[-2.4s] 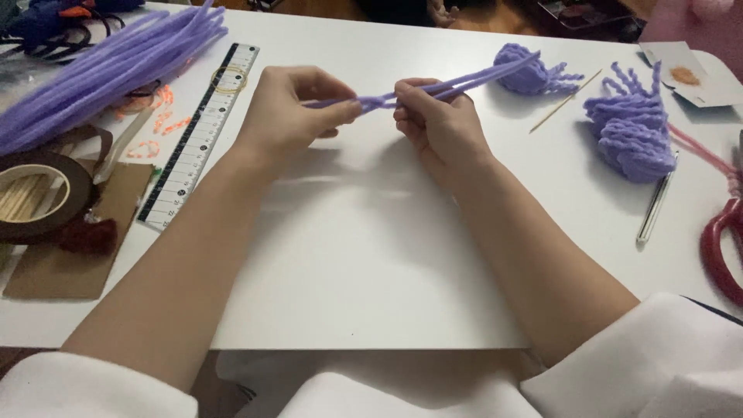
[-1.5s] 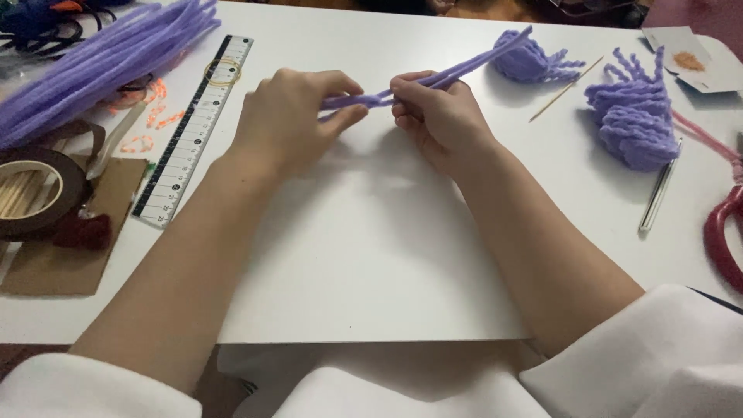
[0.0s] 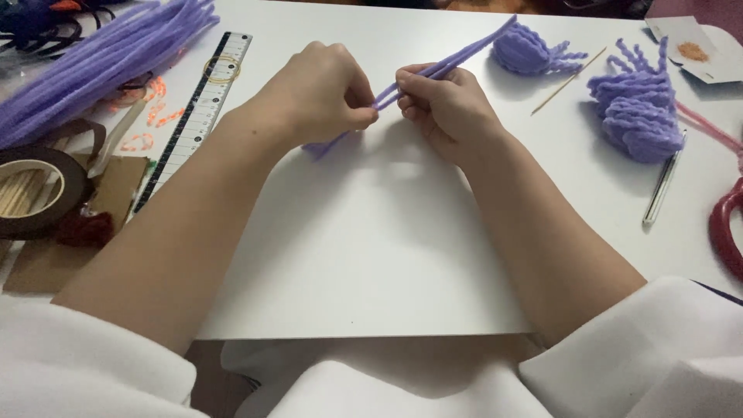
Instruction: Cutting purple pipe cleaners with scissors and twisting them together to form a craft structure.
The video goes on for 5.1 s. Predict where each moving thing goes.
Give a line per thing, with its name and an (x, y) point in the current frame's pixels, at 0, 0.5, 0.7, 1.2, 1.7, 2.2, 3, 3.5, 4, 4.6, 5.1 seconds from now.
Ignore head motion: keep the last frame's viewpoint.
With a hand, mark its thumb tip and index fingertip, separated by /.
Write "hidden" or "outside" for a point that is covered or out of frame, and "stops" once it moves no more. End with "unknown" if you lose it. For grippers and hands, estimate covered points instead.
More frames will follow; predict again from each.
small bunch of purple pipe cleaners: (378, 104) (350, 96) (342, 101) (365, 116) (361, 105) (354, 108) (371, 107) (375, 115) (385, 130) (390, 61) (394, 71)
left hand: (365, 112)/(363, 128) (331, 99)/(334, 108) (320, 99)/(328, 109) (344, 108)/(341, 121) (337, 102)/(343, 119) (336, 100)/(339, 113) (365, 96)/(349, 109) (368, 107)/(360, 121) (380, 135)/(383, 161) (373, 31)/(379, 28) (392, 67)/(383, 79)
right hand: (397, 77)/(400, 78) (491, 30)/(518, 45) (476, 54)/(503, 14) (370, 119)/(371, 114) (368, 109)/(369, 96) (357, 117)/(373, 135) (369, 108)/(385, 137) (381, 123)/(397, 149) (397, 117)/(389, 133) (408, 62)/(412, 91) (404, 75)/(421, 110)

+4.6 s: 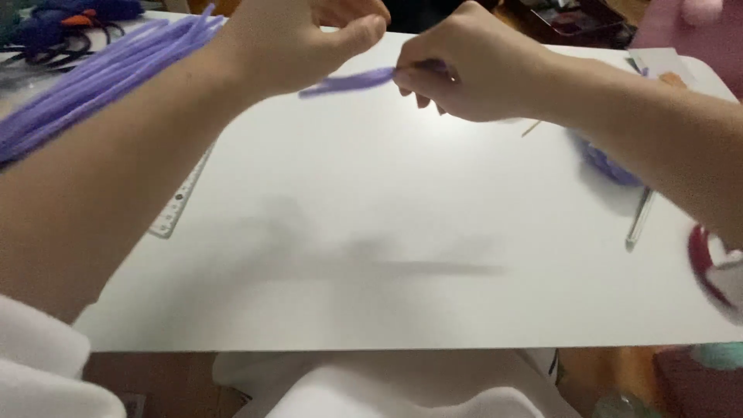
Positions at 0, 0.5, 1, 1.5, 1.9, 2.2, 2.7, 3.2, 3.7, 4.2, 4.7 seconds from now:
small bunch of purple pipe cleaners: (392, 74) (395, 83) (414, 138) (400, 89) (400, 101) (400, 109) (408, 112) (403, 105) (410, 101) stops
left hand: (378, 46)/(383, 44) (393, 80)/(384, 91) (411, 143)/(416, 163) (400, 94)/(410, 111) (407, 103)/(413, 117) (409, 115)/(408, 130) (415, 119)/(406, 136) (405, 88)/(398, 103) (401, 87)/(401, 98) (400, 89)/(399, 96) (404, 104)/(408, 97)
right hand: (409, 76)/(412, 102) (405, 87)/(420, 120) (430, 135)/(425, 154) (414, 76)/(408, 59) (402, 87)/(398, 77) (404, 101)/(402, 103) (411, 98)/(420, 109) (407, 101)/(421, 112) (422, 94)/(423, 103) (415, 92)/(417, 102) (422, 91)/(421, 102)

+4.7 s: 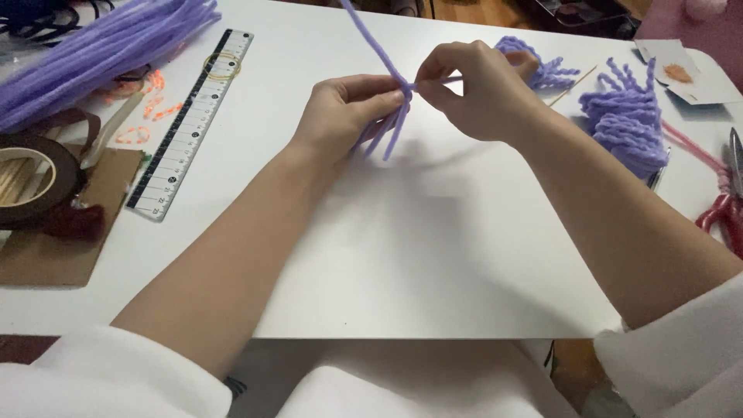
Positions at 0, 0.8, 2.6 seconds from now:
small bunch of purple pipe cleaners: (407, 89) (392, 96) (339, 82)
left hand: (402, 94)/(407, 87) (396, 88)/(397, 102) (344, 73)/(345, 83)
right hand: (421, 81)/(420, 92) (434, 80)/(432, 66) unknown

